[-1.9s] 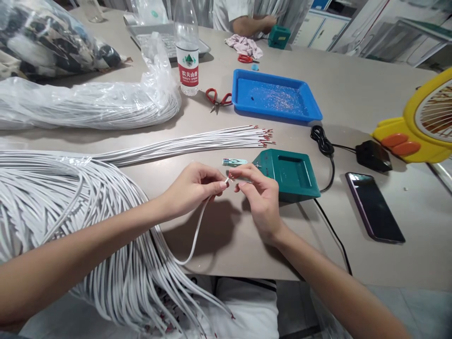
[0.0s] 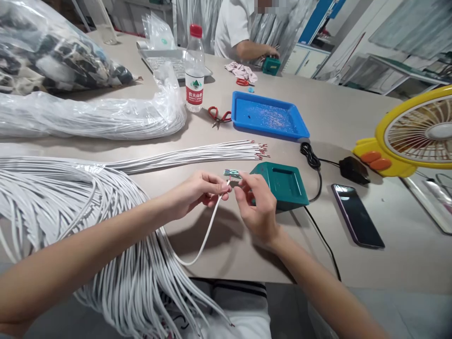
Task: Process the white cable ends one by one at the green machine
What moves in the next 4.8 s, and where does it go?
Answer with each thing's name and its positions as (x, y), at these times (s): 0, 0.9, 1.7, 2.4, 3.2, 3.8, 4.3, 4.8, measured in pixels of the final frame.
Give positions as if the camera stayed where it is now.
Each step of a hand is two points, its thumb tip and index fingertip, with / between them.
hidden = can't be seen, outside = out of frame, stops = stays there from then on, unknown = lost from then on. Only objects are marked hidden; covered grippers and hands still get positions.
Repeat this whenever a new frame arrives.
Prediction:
white cable: (191, 263) (193, 248) (192, 251) (192, 250) (188, 256) (189, 267) (184, 264) (201, 279)
left hand: (233, 189)/(228, 197) (221, 187)/(230, 194) (220, 179)/(227, 169) (223, 181)/(228, 173) (228, 178)/(227, 175) (239, 196)/(233, 200) (240, 201)/(235, 204) (224, 208)/(220, 210)
right hand: (238, 189)/(235, 174) (231, 191)/(236, 200) (240, 182)/(244, 173) (244, 180)/(244, 181) (234, 190)/(229, 182) (232, 194)/(232, 193) (239, 193)/(237, 203) (244, 195)/(244, 209)

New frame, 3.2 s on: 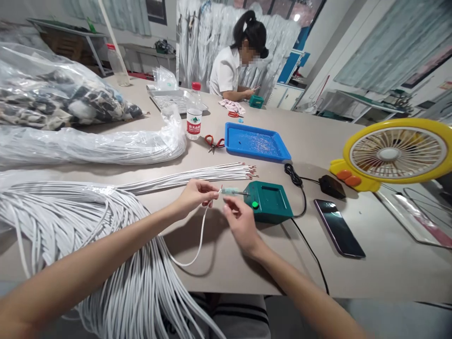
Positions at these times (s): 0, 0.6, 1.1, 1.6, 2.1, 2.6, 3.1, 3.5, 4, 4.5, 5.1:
white cable: (189, 264) (190, 273) (186, 270) (201, 284) stops
white cable: hidden hidden hidden hidden hidden hidden (176, 190) (173, 192) (191, 232) (198, 254) (197, 261)
left hand: (222, 195)/(221, 193) (231, 210)/(226, 214) (232, 213)/(228, 217) (219, 222)/(216, 225) (193, 184)/(192, 188) (193, 185)/(189, 189) (187, 184)/(190, 186) (211, 184)/(209, 181) (245, 243)/(237, 255) (234, 216)/(226, 226) (233, 219)/(224, 226)
right hand: (227, 205)/(223, 198) (225, 208)/(225, 208) (231, 207)/(230, 216) (235, 208)/(236, 221) (227, 212)/(228, 223) (225, 212)/(229, 225) (225, 211)/(229, 223) (223, 213)/(226, 225) (226, 207)/(227, 218) (228, 207)/(222, 212) (227, 211)/(226, 215)

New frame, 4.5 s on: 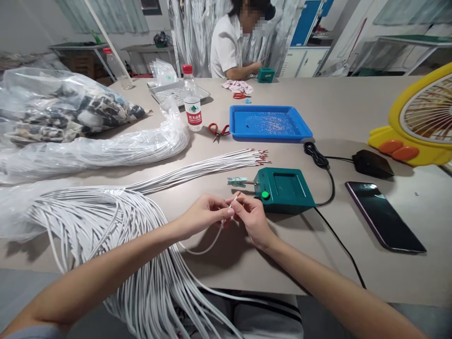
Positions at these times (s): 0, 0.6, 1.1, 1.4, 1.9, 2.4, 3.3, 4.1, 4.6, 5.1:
white cable: (199, 253) (197, 262) (196, 260) (199, 257) stops
left hand: (237, 211)/(230, 222) (235, 214)/(228, 222) (233, 214)/(232, 217) (233, 207)/(233, 211) (234, 211)/(231, 215) (236, 220)/(227, 216) (235, 221)/(224, 217) (234, 217)/(223, 216) (233, 209)/(226, 211) (231, 205)/(227, 210)
right hand: (230, 201)/(225, 206) (229, 205)/(228, 210) (236, 202)/(234, 208) (239, 201)/(237, 203) (231, 206)/(232, 196) (230, 207)/(230, 202) (231, 203)/(230, 205) (229, 204)/(228, 200) (228, 204)/(230, 209) (237, 200)/(230, 191)

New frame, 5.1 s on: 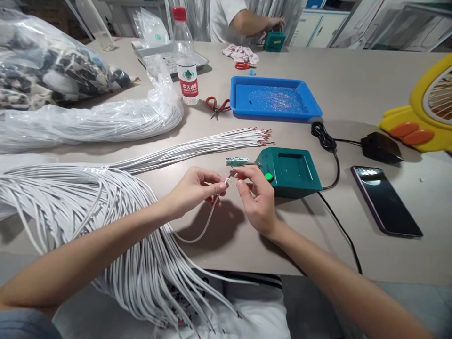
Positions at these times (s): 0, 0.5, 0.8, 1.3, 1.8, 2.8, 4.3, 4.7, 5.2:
right hand: (239, 181)/(231, 171) (243, 182)/(228, 178) (243, 183)/(227, 176) (242, 183)/(228, 179) (237, 177)/(230, 177) (228, 182)/(230, 190) (230, 184)/(227, 180) (231, 184)/(230, 183) (239, 178)/(232, 179)

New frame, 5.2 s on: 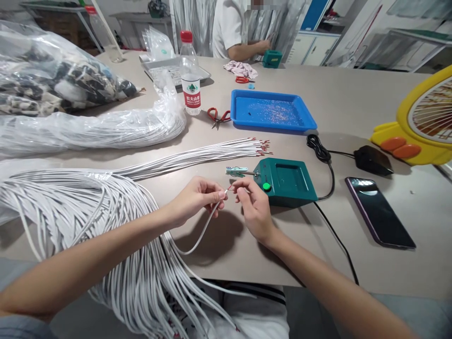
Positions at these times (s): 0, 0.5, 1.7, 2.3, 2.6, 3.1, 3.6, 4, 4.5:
white cable: (191, 251) (191, 252) (196, 245) (192, 247) (186, 245) (196, 250) (195, 234) (199, 232) (200, 234)
left hand: (232, 194)/(225, 203) (234, 196)/(226, 206) (228, 199)/(231, 205) (228, 192)/(223, 198) (225, 195)/(224, 200) (233, 205)/(228, 211) (220, 183)/(218, 186) (219, 178)/(221, 171) (220, 184)/(224, 172)
right hand: (238, 186)/(232, 188) (230, 191)/(229, 197) (232, 190)/(232, 200) (234, 189)/(231, 193) (233, 192)/(224, 184) (234, 195)/(231, 199) (226, 197)/(233, 207) (241, 176)/(246, 172) (242, 177)/(246, 176)

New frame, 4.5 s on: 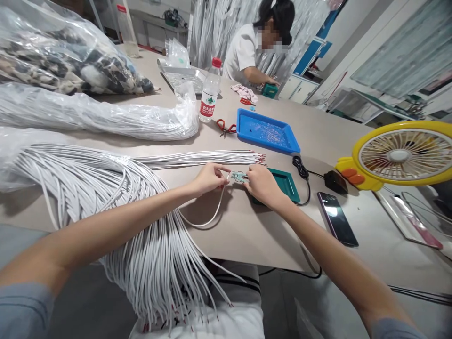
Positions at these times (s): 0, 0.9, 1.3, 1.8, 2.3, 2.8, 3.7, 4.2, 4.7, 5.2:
white cable: (203, 225) (203, 227) (202, 223) (204, 230) (206, 230) (207, 250) stops
white cable: hidden hidden hidden hidden hidden hidden (185, 168) (207, 188) (218, 205) (220, 224)
left hand: (230, 182)/(233, 174) (228, 184)/(229, 179) (233, 176)/(233, 167) (239, 186)/(236, 186) (245, 190)/(239, 191) (237, 211)/(236, 211) (225, 168)/(218, 170) (242, 192)/(224, 196) (243, 184)/(222, 197) (249, 193)/(237, 204)
right hand: (246, 180)/(248, 180) (252, 169)/(247, 169) (251, 172)/(246, 166) (237, 183)/(233, 180) (240, 182)/(238, 187) (256, 179)/(248, 190) (231, 192)/(236, 206) (244, 195)/(239, 210) (276, 178)/(261, 181) (248, 185)/(242, 189)

